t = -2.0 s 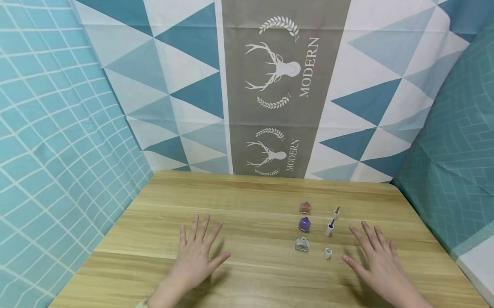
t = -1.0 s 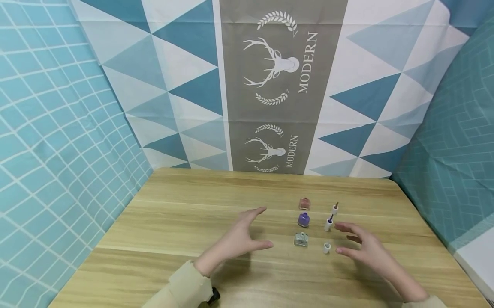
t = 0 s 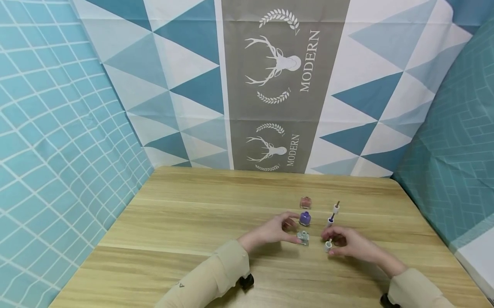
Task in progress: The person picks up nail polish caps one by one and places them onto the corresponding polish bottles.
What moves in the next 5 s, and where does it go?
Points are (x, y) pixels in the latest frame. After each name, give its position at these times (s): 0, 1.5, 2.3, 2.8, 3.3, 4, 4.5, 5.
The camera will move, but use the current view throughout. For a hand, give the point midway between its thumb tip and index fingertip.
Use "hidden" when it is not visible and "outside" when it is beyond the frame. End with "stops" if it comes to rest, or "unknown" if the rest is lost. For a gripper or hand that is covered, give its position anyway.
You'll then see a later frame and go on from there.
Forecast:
clear glass nail polish bottle: (303, 239) (299, 240) (294, 233) (287, 233) (280, 234) (279, 228) (280, 224) (282, 225)
white cap with clear brush: (328, 246) (325, 247) (325, 230) (325, 214) (319, 203) (308, 209) stops
left hand: (298, 231) (295, 243) (289, 237) (283, 236) (276, 237) (274, 231) (275, 227) (278, 228)
right hand: (322, 246) (321, 250) (321, 233) (320, 218) (315, 207) (302, 211) (300, 211) (298, 215)

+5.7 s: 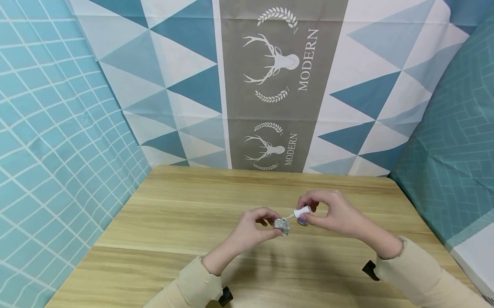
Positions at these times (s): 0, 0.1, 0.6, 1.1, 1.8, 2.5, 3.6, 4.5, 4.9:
white cap with clear brush: (302, 211) (302, 211) (300, 214) (296, 216) (292, 213) stops
right hand: (296, 216) (296, 216) (294, 218) (290, 219) (288, 213) (286, 211) (283, 207) (286, 210) (287, 213)

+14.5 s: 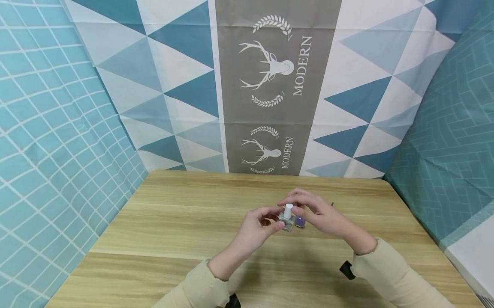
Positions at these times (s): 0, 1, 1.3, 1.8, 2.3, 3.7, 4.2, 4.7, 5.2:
clear glass nail polish bottle: (287, 222) (287, 221) (288, 221) (289, 220) (290, 221) (287, 217) (284, 217) (274, 209) (257, 201)
white cap with clear brush: (288, 210) (288, 210) (290, 209) (291, 208) (291, 211) (288, 207) (285, 208) (275, 201) (256, 195)
left hand: (282, 219) (282, 219) (283, 220) (284, 219) (285, 220) (282, 216) (280, 217) (270, 210) (252, 202)
right hand: (282, 209) (284, 210) (284, 211) (285, 210) (284, 209) (282, 207) (283, 204) (308, 189) (331, 191)

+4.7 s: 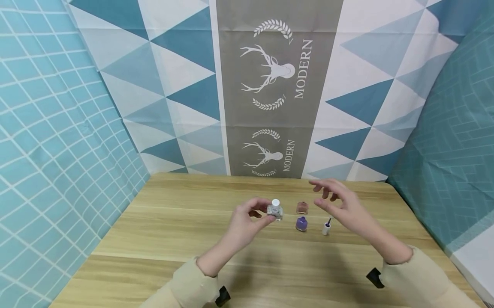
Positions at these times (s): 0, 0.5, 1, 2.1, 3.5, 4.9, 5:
clear glass nail polish bottle: (275, 212) (258, 205) (237, 195) (225, 196) (230, 201) hidden hidden
white cap with clear brush: (276, 204) (256, 198) (233, 189) (225, 190) (229, 195) stops
left hand: (271, 213) (253, 205) (231, 197) (220, 197) (223, 202) (241, 205) (245, 205)
right hand: (309, 193) (332, 194) (339, 204) (326, 229) (322, 233) stops

